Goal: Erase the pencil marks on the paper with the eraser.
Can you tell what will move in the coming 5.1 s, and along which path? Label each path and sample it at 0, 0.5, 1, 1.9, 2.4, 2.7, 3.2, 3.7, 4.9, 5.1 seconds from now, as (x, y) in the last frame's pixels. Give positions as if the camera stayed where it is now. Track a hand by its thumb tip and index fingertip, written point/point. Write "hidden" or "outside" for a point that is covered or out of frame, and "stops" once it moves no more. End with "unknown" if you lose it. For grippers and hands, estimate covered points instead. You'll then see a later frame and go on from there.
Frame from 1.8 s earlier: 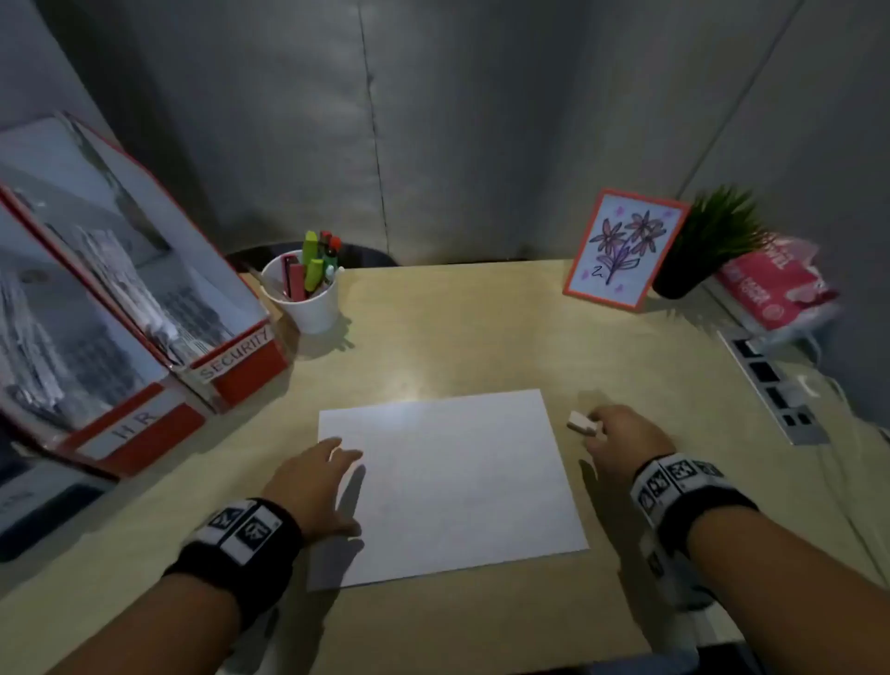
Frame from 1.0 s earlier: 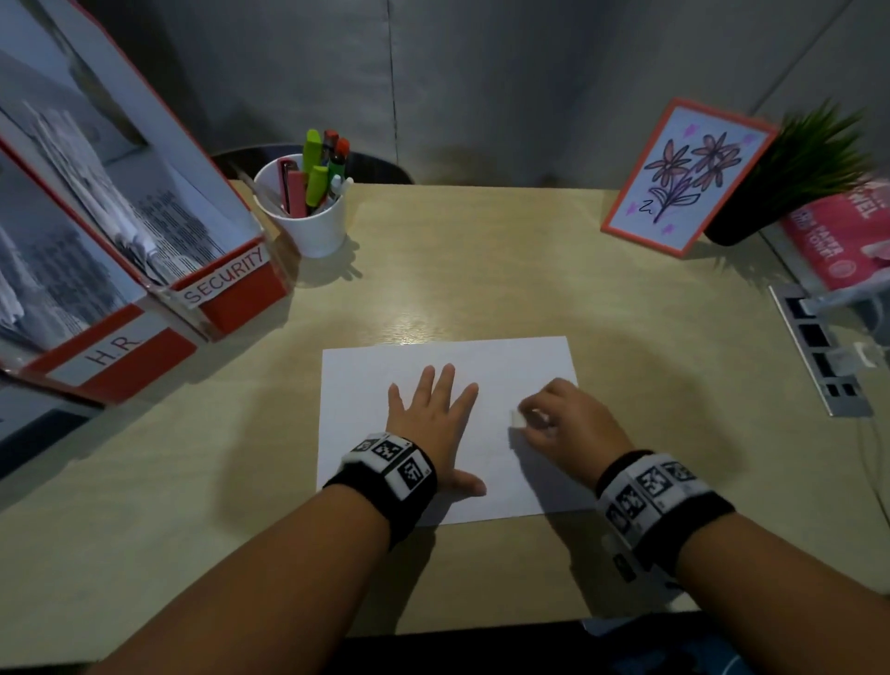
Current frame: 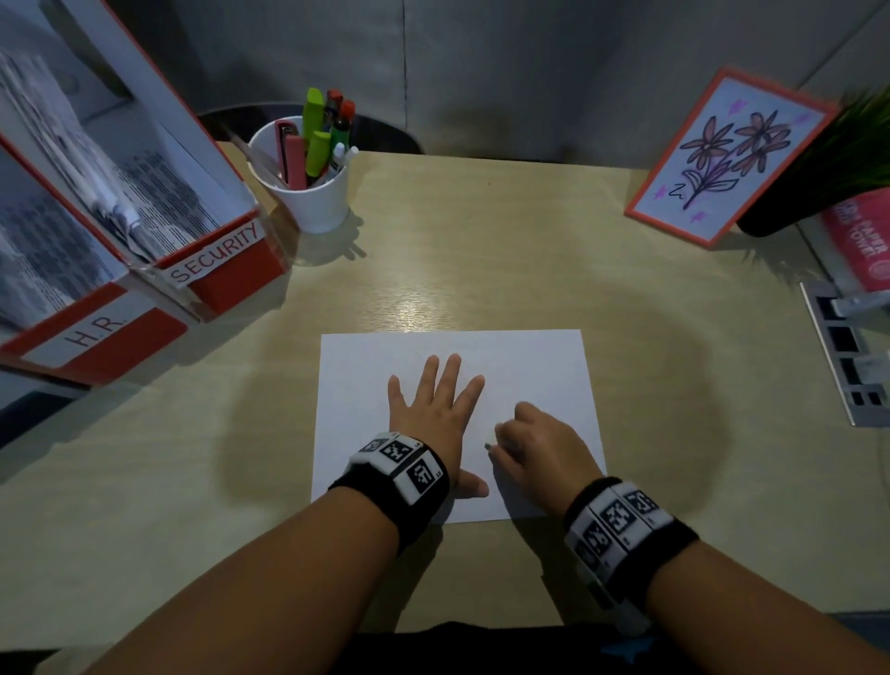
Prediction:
small white eraser: (491, 448) (507, 400) (492, 416) (517, 406) (489, 441) (505, 429) (498, 441) (486, 420) (513, 463) (527, 447)
left hand: (485, 482)/(476, 373) (484, 484)/(476, 373) (485, 483)/(477, 373) (484, 484)/(476, 373) (485, 482)/(477, 372) (484, 483)/(476, 372) (484, 483)/(476, 373) (486, 483)/(477, 373) (514, 482)/(498, 371) (518, 490)/(499, 374)
right hand: (490, 446)/(507, 456) (503, 396)/(521, 414) (487, 413)/(503, 427) (518, 402)/(531, 419) (483, 443)/(494, 455) (499, 432)/(513, 445) (494, 440)/(504, 451) (492, 437)/(501, 436) (513, 472)/(519, 471) (525, 455)/(534, 459)

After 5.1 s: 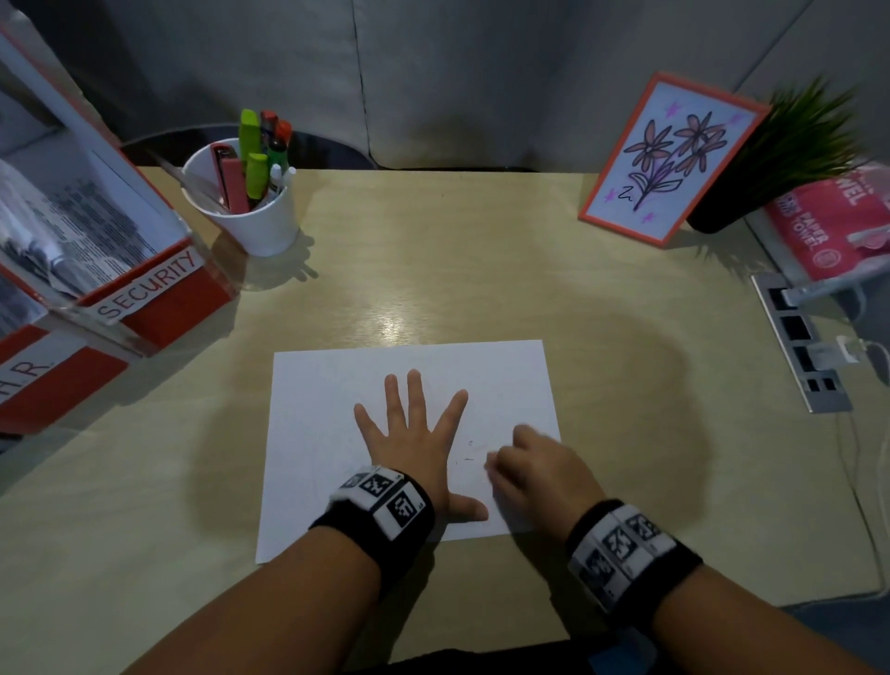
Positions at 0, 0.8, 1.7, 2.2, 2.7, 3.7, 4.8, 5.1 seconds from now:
white sheet of paper: (413, 441) (413, 441) (413, 441) (408, 439) (404, 404) stops
small white eraser: (491, 461) (497, 434) (474, 444) (500, 398) (521, 433) (477, 454) (466, 409) (461, 398)
left hand: (486, 506)/(459, 387) (487, 505)/(458, 386) (482, 504)/(449, 381) (482, 509)/(450, 383) (450, 489)/(422, 353) (480, 496)/(449, 379) (478, 499)/(433, 377) (474, 507)/(436, 380)
right hand: (489, 470)/(499, 473) (492, 437)/(505, 448) (472, 445)/(487, 453) (498, 403)/(504, 403) (506, 442)/(514, 432) (475, 473)/(489, 482) (462, 412)/(480, 424) (461, 403)/(476, 414)

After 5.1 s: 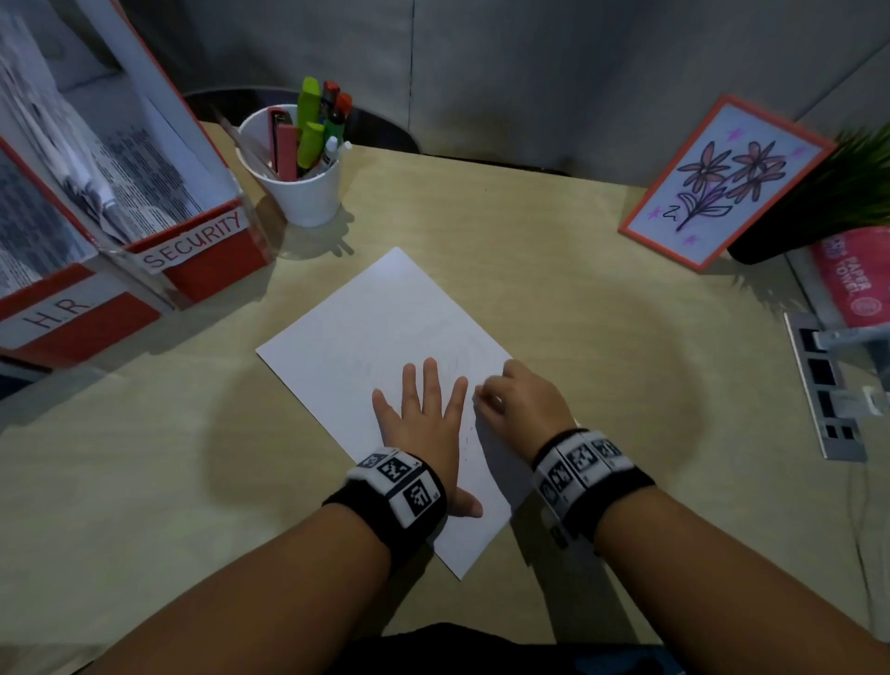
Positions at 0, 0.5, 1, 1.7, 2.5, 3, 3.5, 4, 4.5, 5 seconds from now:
white sheet of paper: (423, 397) (423, 398) (423, 398) (423, 398) (423, 398) (421, 397) (421, 418) (433, 419) stops
small white eraser: (481, 394) (472, 385) (474, 389) (480, 412) (462, 467) (498, 429) (561, 436) (442, 487) (453, 458) (477, 423)
left hand: (479, 503)/(458, 373) (480, 503)/(456, 373) (481, 503)/(445, 372) (481, 503)/(445, 372) (465, 493)/(444, 372) (491, 489)/(442, 368) (429, 499)/(431, 374) (457, 499)/(443, 389) stops
right hand: (480, 399)/(494, 412) (473, 383)/(484, 394) (471, 388)/(482, 400) (474, 414)/(491, 427) (459, 469)/(471, 472) (490, 430)/(493, 425) (559, 436)/(559, 430) (436, 489)/(439, 484) (445, 462)/(456, 466) (473, 423)/(483, 434)

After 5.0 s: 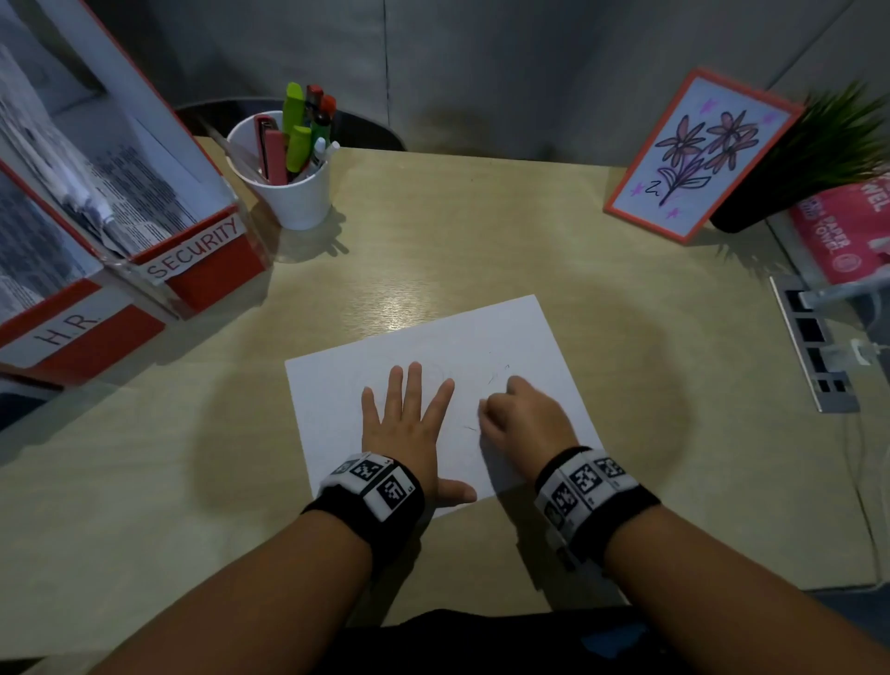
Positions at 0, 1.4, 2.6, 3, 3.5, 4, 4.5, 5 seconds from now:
small white eraser: (484, 405) (490, 421) (476, 465) (469, 480) (505, 428) (476, 439) (478, 455) (529, 407)
right hand: (480, 405)/(490, 416) (485, 416)/(495, 426) (471, 469)/(483, 480) (463, 484)/(476, 492) (501, 427)/(515, 439) (472, 445)/(481, 451) (472, 457)/(486, 469) (526, 405)/(539, 419)

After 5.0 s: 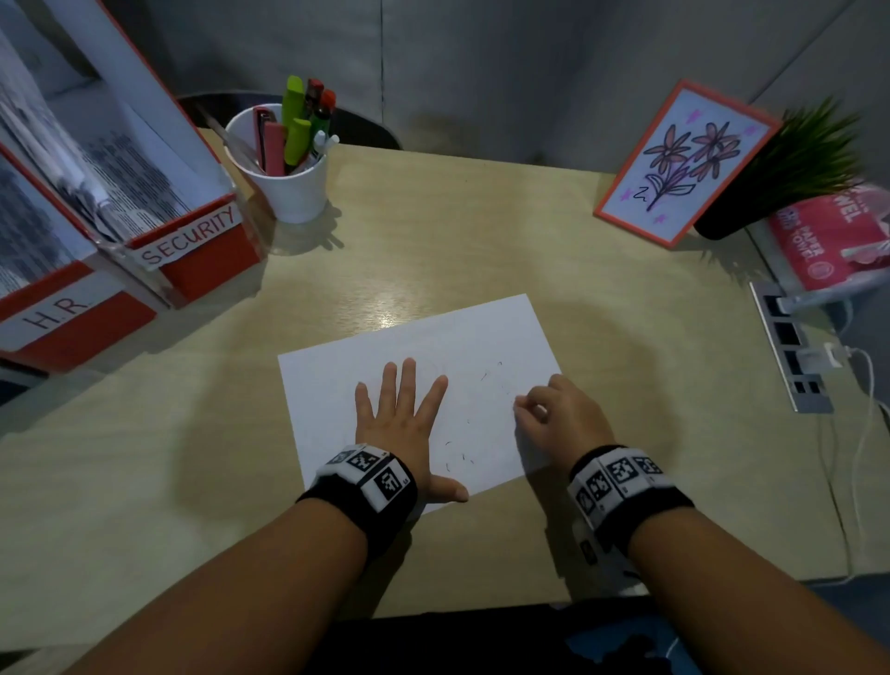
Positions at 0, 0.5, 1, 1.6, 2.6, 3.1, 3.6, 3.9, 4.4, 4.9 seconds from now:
white sheet of paper: (431, 404) (431, 404) (431, 404) (431, 404) (455, 406) (464, 411) stops
small white eraser: (520, 402) (497, 389) (454, 434) (497, 364) (531, 406) (421, 454) (420, 420) (418, 433) (431, 414) (446, 411)
left hand: (465, 490)/(439, 374) (465, 489)/(440, 374) (466, 488)/(440, 374) (464, 490)/(439, 375) (431, 474)/(413, 358) (436, 473)/(384, 370) stops
right hand: (517, 400)/(529, 414) (492, 389)/(500, 400) (452, 434)/(458, 440) (495, 359)/(501, 370) (518, 407)/(516, 395) (426, 470)/(436, 470) (432, 449)/(444, 444) (427, 461)/(440, 460) (438, 441)/(449, 441) (445, 415)/(462, 419)

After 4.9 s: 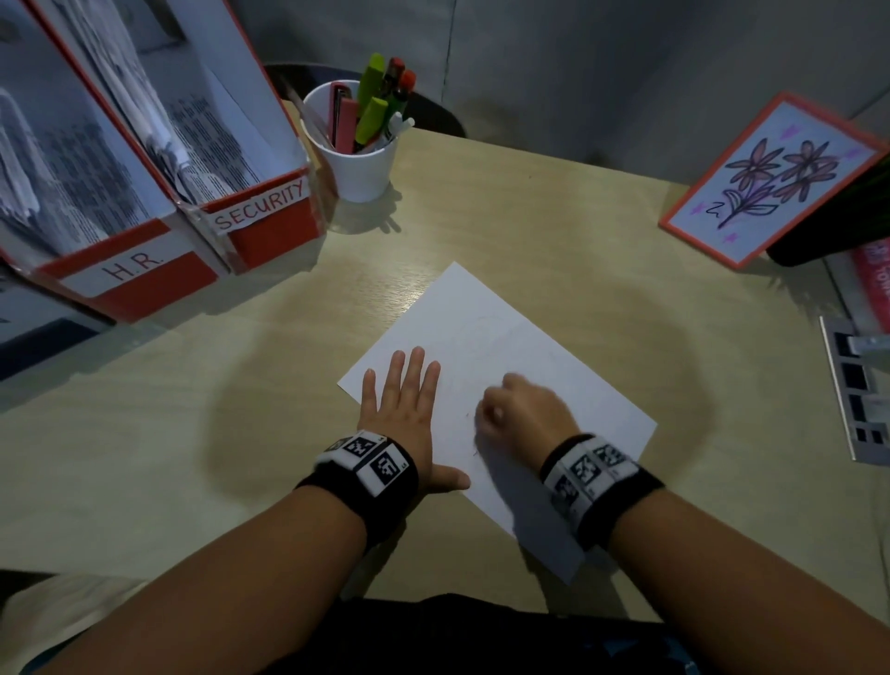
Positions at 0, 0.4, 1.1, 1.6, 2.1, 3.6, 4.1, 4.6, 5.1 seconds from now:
small white eraser: (485, 409) (476, 404) (457, 431) (480, 441) (509, 395) (468, 460) (536, 397) (495, 430) (512, 424)
left hand: (470, 473)/(429, 360) (468, 476)/(431, 361) (469, 478)/(430, 363) (468, 480)/(447, 366) (469, 479)/(457, 363) stops
right hand: (484, 413)/(501, 419) (475, 410)/(489, 418) (473, 461)/(483, 456) (494, 465)/(501, 458) (508, 396)/(519, 399) (465, 469)/(476, 478) (533, 395)/(543, 411) (491, 430)/(503, 449) (509, 422)/(521, 440)

